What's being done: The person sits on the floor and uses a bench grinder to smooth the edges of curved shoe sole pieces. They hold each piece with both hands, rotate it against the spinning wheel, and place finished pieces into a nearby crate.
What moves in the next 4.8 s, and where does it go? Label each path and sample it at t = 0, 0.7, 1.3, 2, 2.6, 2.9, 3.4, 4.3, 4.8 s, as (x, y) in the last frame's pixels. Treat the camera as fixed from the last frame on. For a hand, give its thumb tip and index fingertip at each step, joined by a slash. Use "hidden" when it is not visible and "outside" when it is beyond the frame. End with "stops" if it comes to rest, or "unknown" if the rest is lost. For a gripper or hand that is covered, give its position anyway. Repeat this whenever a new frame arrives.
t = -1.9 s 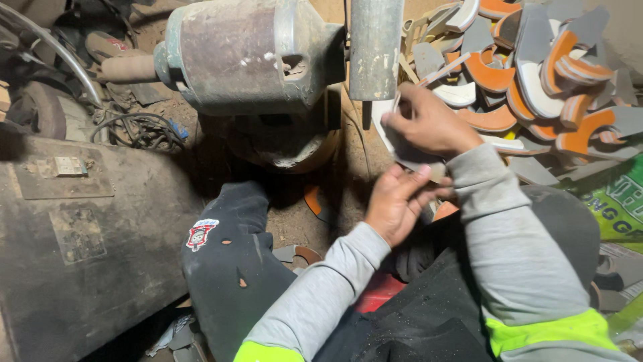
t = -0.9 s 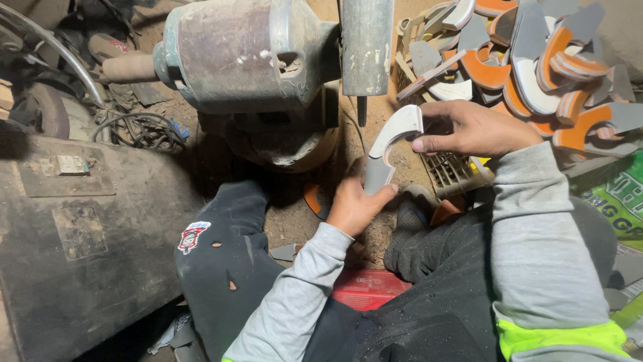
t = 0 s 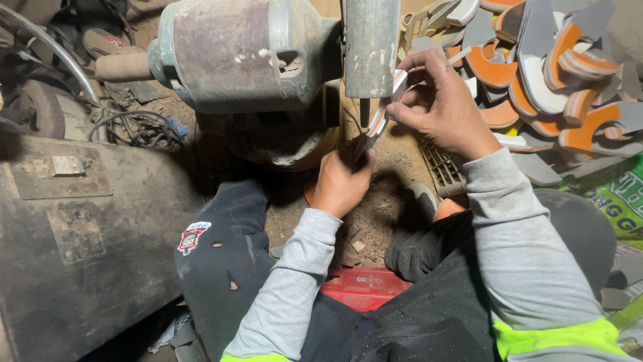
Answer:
white and grey curved sole piece: (379, 121) (373, 122) (364, 138) (377, 131) (374, 128) (370, 132) (358, 152) (366, 135) (352, 149)
left hand: (374, 151)/(369, 152) (363, 155)/(359, 146) (339, 166)/(347, 160) (368, 164)/(365, 153) (367, 154)/(361, 143) (351, 162)/(353, 152) (334, 170)/(328, 178) (341, 150)/(344, 155) (333, 157)/(335, 160)
right hand: (390, 108)/(403, 69) (384, 109)/(399, 76) (376, 123)/(391, 97) (389, 115)/(401, 84) (384, 104)/(399, 67) (378, 111)/(394, 78) (375, 139)/(394, 118) (391, 109)/(403, 87) (381, 129)/(392, 115)

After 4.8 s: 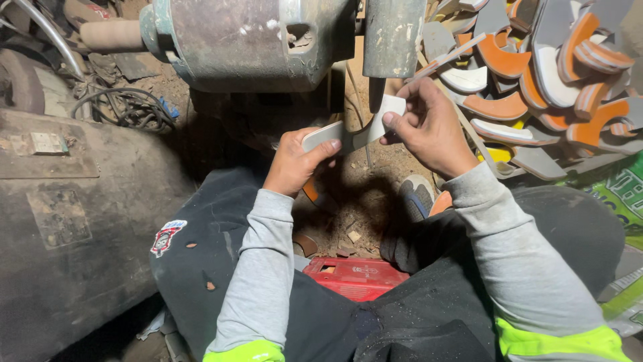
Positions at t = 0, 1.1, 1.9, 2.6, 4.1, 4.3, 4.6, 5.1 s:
white and grey curved sole piece: (357, 136) (354, 136) (370, 121) (343, 145) (367, 124) (359, 133) (341, 137) (381, 122)
left hand: (337, 144)/(338, 147) (330, 138)/(331, 141) (339, 127)/(351, 124) (319, 137)/(324, 136) (338, 130)/(353, 130) (332, 137)/(343, 136) (318, 131)/(318, 139) (358, 134)/(374, 130)
right hand: (388, 115)/(400, 102) (388, 113)/(396, 100) (409, 93)/(414, 83) (380, 142)/(384, 139) (399, 90)/(411, 95) (392, 104)/(395, 106) (383, 143)/(383, 139) (419, 87)/(420, 87)

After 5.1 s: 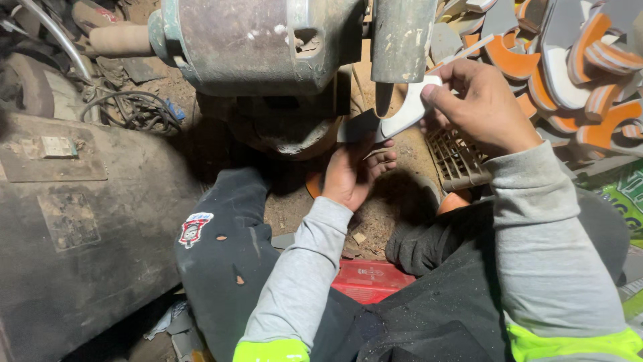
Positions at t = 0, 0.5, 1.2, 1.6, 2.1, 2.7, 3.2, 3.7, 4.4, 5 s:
white and grey curved sole piece: (387, 125) (379, 124) (347, 142) (382, 127) (388, 118) (363, 136) (367, 133) (390, 120) (368, 133) (373, 130)
left hand: (364, 136)/(380, 132) (352, 135)/(365, 133) (330, 140)/(333, 138) (358, 136)/(371, 134) (369, 128)/(381, 127) (337, 140)/(344, 138) (351, 140)/(355, 133) (369, 128)/(381, 122) (344, 143)/(355, 141) (355, 139)/(361, 132)
right hand: (426, 90)/(426, 89) (410, 92)/(423, 93) (391, 145)/(393, 139) (421, 100)/(426, 94) (426, 74)/(432, 76) (395, 119)/(405, 120) (415, 133)/(417, 126) (429, 81)/(433, 81) (401, 108)/(407, 106) (417, 119)/(420, 108)

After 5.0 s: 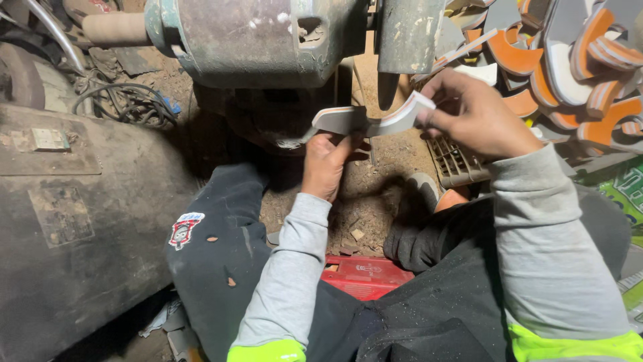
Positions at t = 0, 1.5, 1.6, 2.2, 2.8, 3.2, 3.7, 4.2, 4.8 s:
white and grey curved sole piece: (373, 125) (358, 131) (363, 126) (360, 129) (364, 134) (364, 134) (351, 143) (362, 157) (456, 138)
left hand: (355, 134)/(361, 127) (344, 140)/(344, 129) (347, 131)/(353, 126) (339, 132)/(343, 134) (345, 137)/(350, 128) (341, 136)/(351, 129) (337, 141)/(339, 131) (343, 141)/(351, 135) (382, 170)/(395, 177)
right hand: (418, 114)/(421, 103) (405, 134)/(407, 121) (413, 113)/(416, 102) (398, 113)/(406, 105) (412, 110)/(412, 107) (403, 107)/(408, 104) (405, 140)/(405, 136) (414, 150)/(414, 150) (454, 162)/(457, 141)

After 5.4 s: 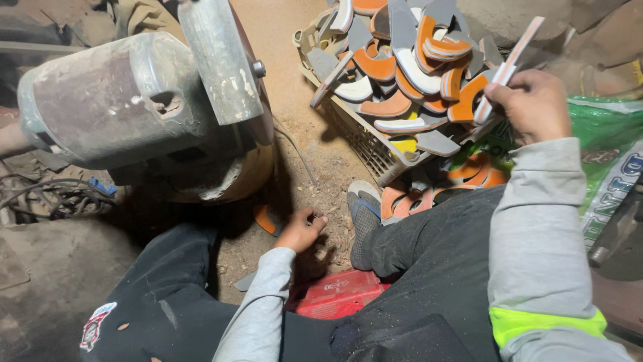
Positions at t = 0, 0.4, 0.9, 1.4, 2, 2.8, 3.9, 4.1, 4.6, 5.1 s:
white and grey curved sole piece: (506, 72) (492, 100) (459, 94) (452, 98) stops
orange and grey curved sole piece: (267, 220) (267, 220) (267, 220) (259, 217) (277, 205) (323, 134) (310, 138) (315, 142) (319, 149) (318, 154)
left hand: (328, 218)/(320, 216) (325, 222)/(316, 219) (299, 225)/(297, 220) (275, 217)/(257, 219) (282, 207)/(265, 205) (344, 181)/(325, 164) (351, 159)/(357, 164) (359, 170)/(357, 171) (349, 158)/(353, 164) (349, 181)/(340, 188)
right hand: (490, 88)/(495, 87) (475, 119)/(485, 120) (454, 99)/(465, 109) (350, 161)/(361, 156) (329, 177)/(338, 163) (317, 110)/(308, 106) (295, 105)/(301, 111) (302, 114)/(302, 113) (295, 100)/(302, 105) (302, 127)/(299, 125)

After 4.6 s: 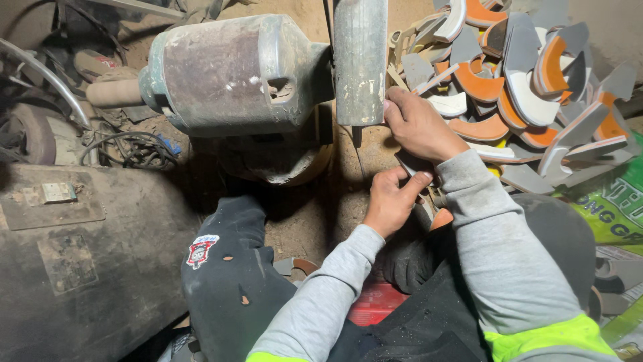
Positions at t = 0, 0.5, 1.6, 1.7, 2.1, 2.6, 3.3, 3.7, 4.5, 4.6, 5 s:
orange and grey curved sole piece: (404, 161) (400, 165) (394, 158) (393, 158) (395, 158) (390, 162) (381, 151) (380, 149) (386, 154) (393, 156) (417, 165)
left hand: (428, 175)/(428, 182) (419, 197)/(406, 201) (439, 184)/(433, 170) (438, 186)/(431, 170) (424, 192)/(424, 175) (408, 185)/(415, 180) (382, 170)/(393, 173) (376, 158)/(393, 161) (399, 176)/(407, 175) (418, 183)/(419, 174) (426, 195)/(409, 179)
right hand: (386, 104)/(389, 109) (387, 134)/(381, 129) (386, 155)/(389, 129) (382, 154)/(388, 127) (379, 147)/(391, 129) (378, 134)/(380, 120) (377, 123)/(382, 105) (374, 117)/(383, 100) (380, 130)/(386, 118) (385, 139)/(384, 121) (420, 157)/(404, 140)

